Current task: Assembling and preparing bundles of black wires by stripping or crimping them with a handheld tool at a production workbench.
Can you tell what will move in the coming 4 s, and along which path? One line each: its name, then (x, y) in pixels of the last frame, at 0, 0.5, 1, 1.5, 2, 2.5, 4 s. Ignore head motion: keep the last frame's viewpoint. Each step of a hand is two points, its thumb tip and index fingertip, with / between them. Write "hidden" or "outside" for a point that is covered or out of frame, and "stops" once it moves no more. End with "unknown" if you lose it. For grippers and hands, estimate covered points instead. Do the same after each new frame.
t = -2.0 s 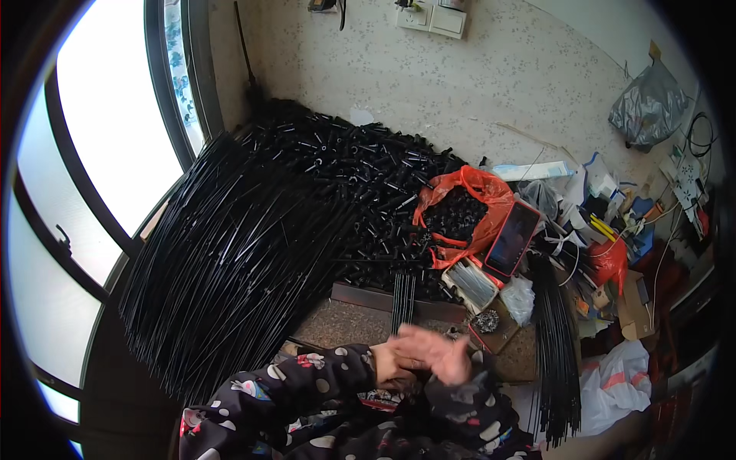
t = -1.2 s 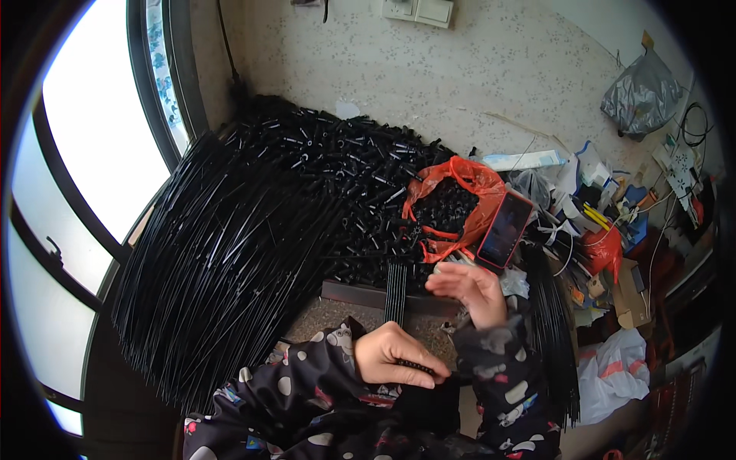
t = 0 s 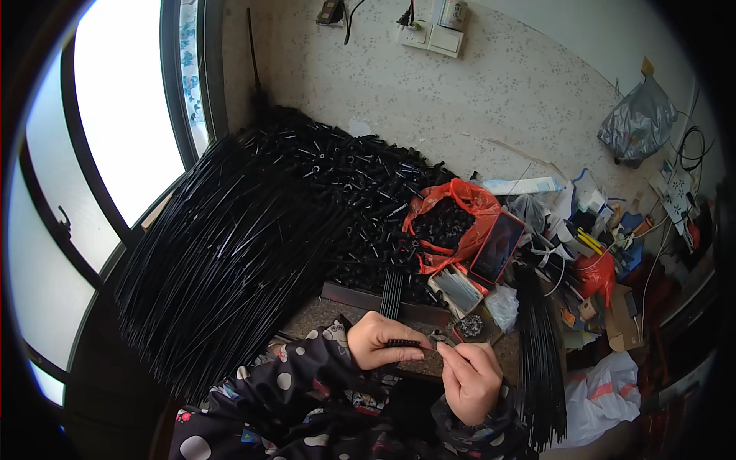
bundle of black umbrella ribs: (390, 308) (385, 310) (387, 310) (384, 311) (382, 310) (387, 314) (376, 337)
left hand: (418, 356)/(427, 345) (422, 361)/(431, 350) (424, 364)/(434, 351) (425, 377)/(440, 352) (411, 380)/(430, 353) (401, 380)/(409, 349) (363, 385)/(379, 347)

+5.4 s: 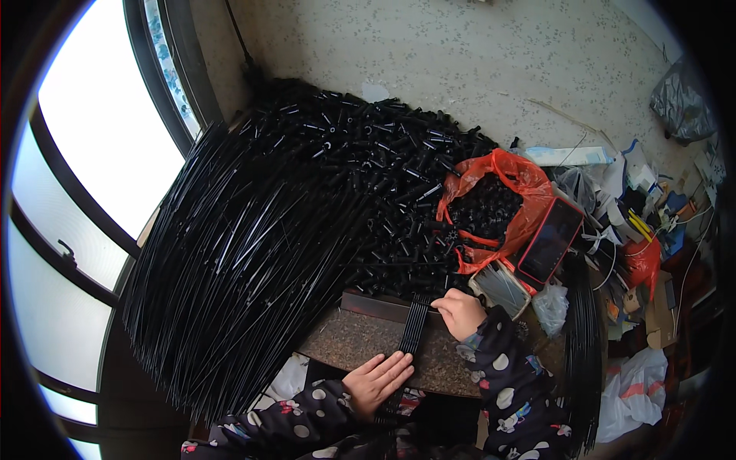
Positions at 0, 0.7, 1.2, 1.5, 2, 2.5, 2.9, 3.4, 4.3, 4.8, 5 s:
right hand: (442, 312)/(435, 306) (460, 314)/(449, 307) (457, 321)/(451, 315) (455, 316)/(447, 310) (456, 320)/(448, 312) (457, 310)/(444, 304) (437, 306)/(432, 300) (503, 293)/(506, 291) (456, 316)/(451, 311) stops

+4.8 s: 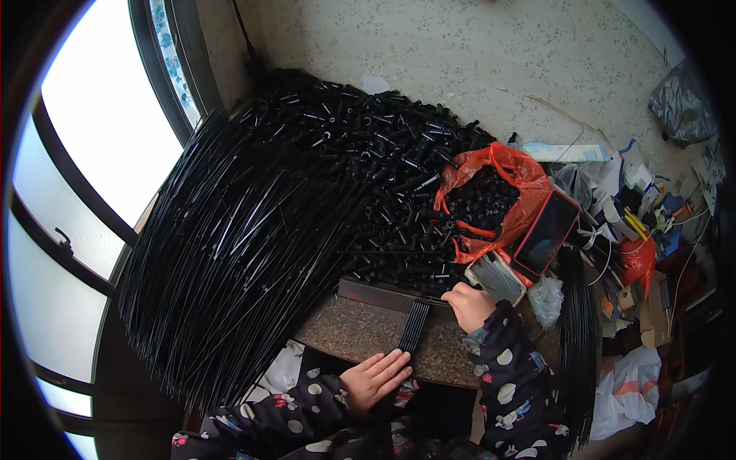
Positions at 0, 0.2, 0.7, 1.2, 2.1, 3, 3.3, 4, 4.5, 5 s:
bundle of black umbrella ribs: (406, 351) (407, 350) (408, 350) (408, 348) (409, 366) (428, 406) (432, 396) (411, 417) (400, 434) (398, 431)
long black plastic runner tube: hidden hidden hidden hidden hidden hidden hidden (388, 261) (390, 370) (361, 373)
thin metal wire: (429, 300) (431, 301) (425, 302) (425, 302) hidden hidden (440, 352) (428, 368) (438, 380) (421, 380)
left hand: (384, 396)/(408, 366) (383, 397)/(409, 366) (385, 397)/(410, 366) (394, 417)/(409, 366) (398, 358)/(413, 355) (444, 353)/(471, 332) (424, 214)/(431, 198) (403, 275)/(393, 260) (412, 362)/(410, 361) (390, 387)/(402, 376)
right hand: (452, 302)/(446, 299) (452, 303)/(447, 300) (460, 302)/(459, 299) (414, 423)/(394, 375) (430, 376)/(405, 372) (448, 369)/(439, 361) (454, 359)/(447, 354) (438, 374)/(431, 369) (413, 384)/(414, 376) (420, 388)/(426, 380)

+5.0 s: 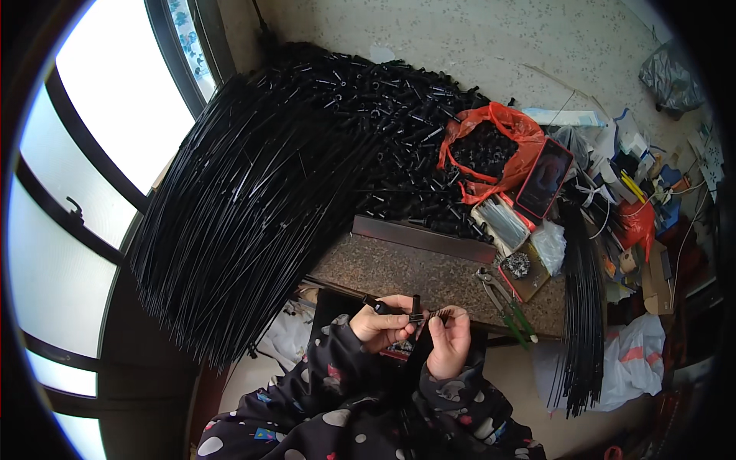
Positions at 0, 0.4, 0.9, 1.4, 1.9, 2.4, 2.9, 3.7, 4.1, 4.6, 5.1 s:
bundle of black umbrella ribs: (414, 368) (414, 366) (413, 364) (408, 365) (411, 367) (408, 366) (403, 391) (407, 383) (409, 375) (403, 384) (406, 385)
long black plastic runner tube: (376, 305) (377, 300) (372, 298) (369, 296) (377, 319) (387, 316) (369, 317) (421, 290) (421, 288) (406, 307) (413, 311)
short black plastic notched cap: (416, 309) (415, 307) (414, 304) (409, 302) (415, 308) (412, 302) (402, 332) hidden hidden hidden hidden
thin metal wire: (435, 313) (425, 315) (422, 314) (421, 315) (422, 314) (418, 311) (418, 322) hidden hidden hidden hidden
left hand: (405, 318)/(416, 307) (404, 316)/(413, 303) (402, 315)/(408, 303) (398, 315)/(405, 302) (407, 324)/(410, 304) (407, 320)/(409, 305) (397, 336)/(404, 330) (421, 305)/(427, 282) (419, 313)/(421, 291) (409, 324)/(416, 313) (409, 325)/(414, 311)
right hand: (434, 319)/(440, 312) (426, 318)/(434, 311) (423, 317)/(432, 310) (419, 319)/(427, 311) (421, 318)/(430, 310) (419, 317)/(415, 315) (411, 340)/(394, 337) (417, 330)/(410, 327) (418, 324)/(412, 324) (412, 341)/(405, 337) (412, 343)/(409, 336)

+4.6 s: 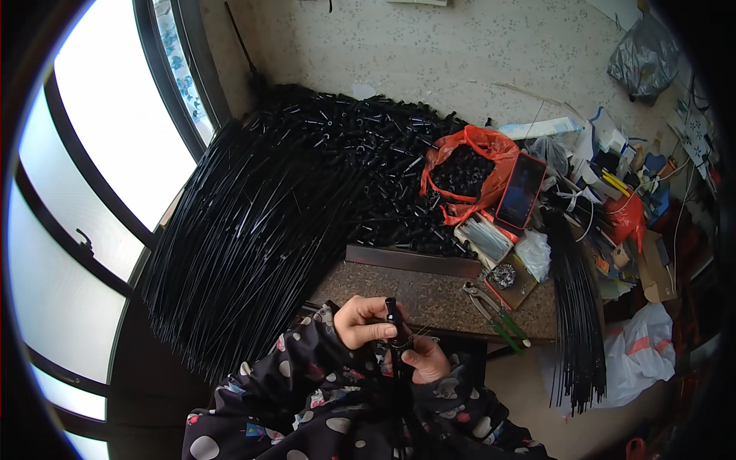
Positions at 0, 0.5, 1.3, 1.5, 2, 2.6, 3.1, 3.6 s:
bundle of black umbrella ribs: (399, 391) (402, 391) (399, 386) (398, 388) (408, 371) (390, 365) (391, 340) (388, 336)
long black plastic runner tube: (394, 317) (402, 322) (430, 321) (425, 326) (438, 308) (403, 342) (397, 308) (393, 320)
left hand: (397, 332)/(404, 323) (398, 335)/(403, 323) (415, 342)/(413, 333) (410, 349)/(406, 343) (403, 362)/(415, 343) (395, 363)/(406, 340) (409, 346)/(411, 323) (412, 344)/(413, 333)
right hand: (405, 351)/(399, 348) (405, 352)/(402, 346) (429, 349)/(418, 333) (427, 355)/(413, 342) (427, 347)/(424, 337) (402, 364)/(407, 351) (410, 331)/(425, 321) (404, 334)/(416, 321)

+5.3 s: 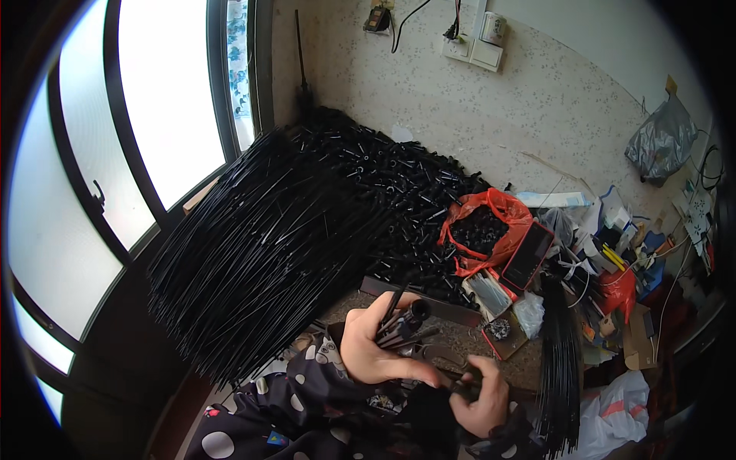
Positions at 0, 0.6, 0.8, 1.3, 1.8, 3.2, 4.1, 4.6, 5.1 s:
bundle of black umbrella ribs: (394, 332) (393, 332) (402, 329) (407, 326) (379, 342) (354, 326) (378, 318) (353, 317) (388, 326)
green-handled pliers: (458, 377) (428, 400) (458, 381) (421, 390) (423, 390) (443, 379) (433, 387) (417, 390) (427, 395)
long black plastic runner tube: (414, 316) (421, 315) (427, 315) (435, 311) (393, 329) (368, 312) (397, 303) (370, 307) (407, 316)
left hand: (431, 391)/(423, 302) (406, 403)/(421, 300) (423, 392)/(426, 304) (434, 364)/(430, 316) (427, 360)/(418, 319) (390, 346)/(389, 329) (402, 325)/(403, 312) (403, 331)/(402, 307) (424, 383)/(418, 313)
right hand: (421, 443)/(414, 421) (430, 441)/(419, 419) (428, 410)/(430, 386) (416, 425)/(406, 413) (415, 407)/(422, 397) (463, 408)/(468, 394) (464, 416)/(457, 409) (425, 435)/(416, 412) (430, 425)/(419, 418)

